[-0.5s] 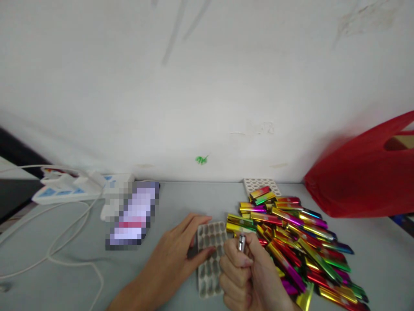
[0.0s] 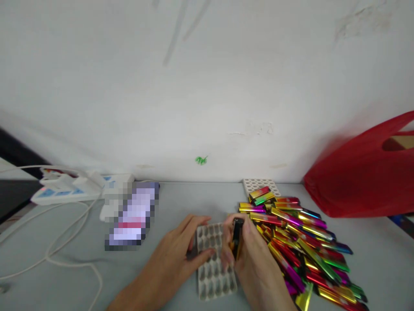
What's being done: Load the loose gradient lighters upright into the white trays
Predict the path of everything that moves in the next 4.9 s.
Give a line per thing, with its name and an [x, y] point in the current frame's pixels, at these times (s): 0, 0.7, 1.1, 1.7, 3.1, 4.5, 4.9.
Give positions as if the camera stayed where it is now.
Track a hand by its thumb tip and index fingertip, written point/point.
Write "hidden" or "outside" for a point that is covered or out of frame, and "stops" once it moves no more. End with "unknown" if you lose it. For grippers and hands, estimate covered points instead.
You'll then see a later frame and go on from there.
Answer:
white slotted tray: [215, 261] [217, 276] [217, 278] [217, 280] stops
silver-gold gradient lighter: [237, 239] [210, 240] [208, 243] [202, 244] stops
green-gold gradient lighter: [239, 221] [239, 221] [239, 221] [239, 221] [236, 224] [228, 234] [239, 230]
left hand: [208, 249]/[212, 223] [215, 262]/[216, 234] [213, 263]/[218, 235] [215, 248]/[216, 250] [212, 251]/[216, 240] stops
right hand: [245, 220]/[225, 228] [215, 246]/[207, 235] [212, 251]/[206, 238] [217, 249]/[210, 227] [240, 229]/[239, 222] [221, 233]/[223, 239] [232, 227]/[227, 248]

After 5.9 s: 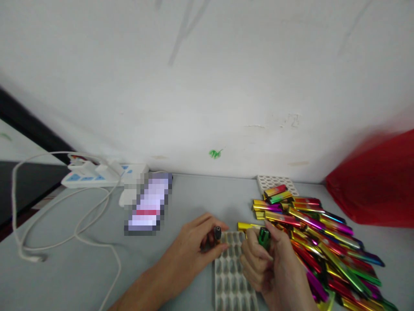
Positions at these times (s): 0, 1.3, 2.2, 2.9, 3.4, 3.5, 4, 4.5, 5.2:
green-gold gradient lighter: [263, 239] [252, 237] [228, 236] stops
left hand: [226, 245]/[229, 235] [226, 247]/[229, 235] [230, 246]/[225, 241] [228, 250]/[228, 238] [227, 252]/[228, 241] [228, 251]/[228, 241] [228, 250]/[227, 239] [229, 251]/[227, 240] [227, 251]/[225, 243]
right hand: [260, 222]/[265, 259] [260, 222]/[240, 234] [233, 242]/[223, 232] [245, 235]/[238, 221] [252, 239]/[249, 231] [259, 237]/[254, 230] [274, 245]/[270, 241] [275, 241]/[273, 240] [255, 213]/[242, 217]

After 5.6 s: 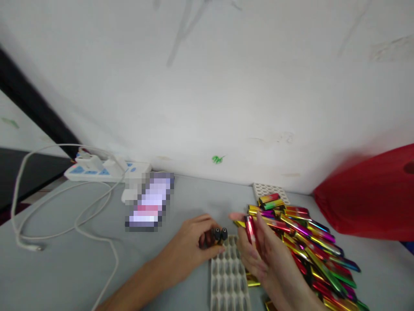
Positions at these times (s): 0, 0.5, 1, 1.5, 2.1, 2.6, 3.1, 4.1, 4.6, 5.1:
red-gold gradient lighter: [251, 232] [256, 235] [258, 236] [254, 238] [255, 238] [242, 230] [233, 232] [229, 237] stops
right hand: [255, 213]/[235, 221] [260, 216]/[250, 248] [259, 222]/[261, 254] [256, 221]/[258, 254] [256, 221]/[255, 252] [245, 227]/[234, 225] [234, 234]/[227, 228] [249, 232]/[246, 227] [246, 232]/[245, 230] [243, 226]/[242, 224]

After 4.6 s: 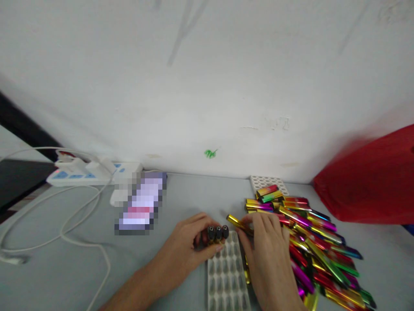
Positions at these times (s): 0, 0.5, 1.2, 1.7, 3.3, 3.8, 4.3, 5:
silver-gold gradient lighter: [241, 225] [243, 222] [257, 227] [251, 228] hidden [239, 225] [235, 228] [232, 231]
right hand: [243, 227]/[242, 225] [238, 222]/[237, 220] [258, 212]/[241, 228] [255, 212]/[240, 237] unknown

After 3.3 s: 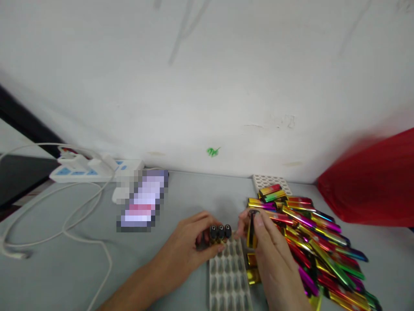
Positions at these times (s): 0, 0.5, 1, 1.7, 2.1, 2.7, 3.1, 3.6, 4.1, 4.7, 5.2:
silver-gold gradient lighter: hidden [242, 225] [237, 227] [234, 231] stops
magenta-gold gradient lighter: [263, 206] [263, 206] [263, 206] [263, 206] [263, 206] [253, 210] [247, 224] [257, 214] [261, 215] [266, 224] [263, 224]

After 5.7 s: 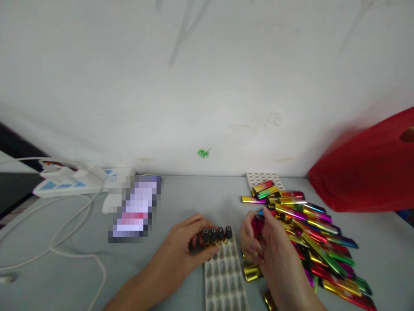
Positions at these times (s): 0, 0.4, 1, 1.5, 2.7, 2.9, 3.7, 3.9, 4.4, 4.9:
magenta-gold gradient lighter: [257, 226] [258, 228] [257, 227] [262, 227] [238, 233] stops
magenta-gold gradient lighter: [256, 200] [256, 200] [256, 200] [256, 200] [256, 200] [256, 200] [252, 200] [247, 202] [238, 219] [237, 221]
right hand: [260, 206]/[251, 238] [251, 215]/[255, 244] [258, 209]/[254, 244] [257, 211]/[259, 244] [244, 220]/[231, 233] [244, 222]/[231, 221] [246, 222]/[242, 195] [246, 224]/[237, 199] [246, 223]/[230, 214] [246, 220]/[236, 223]

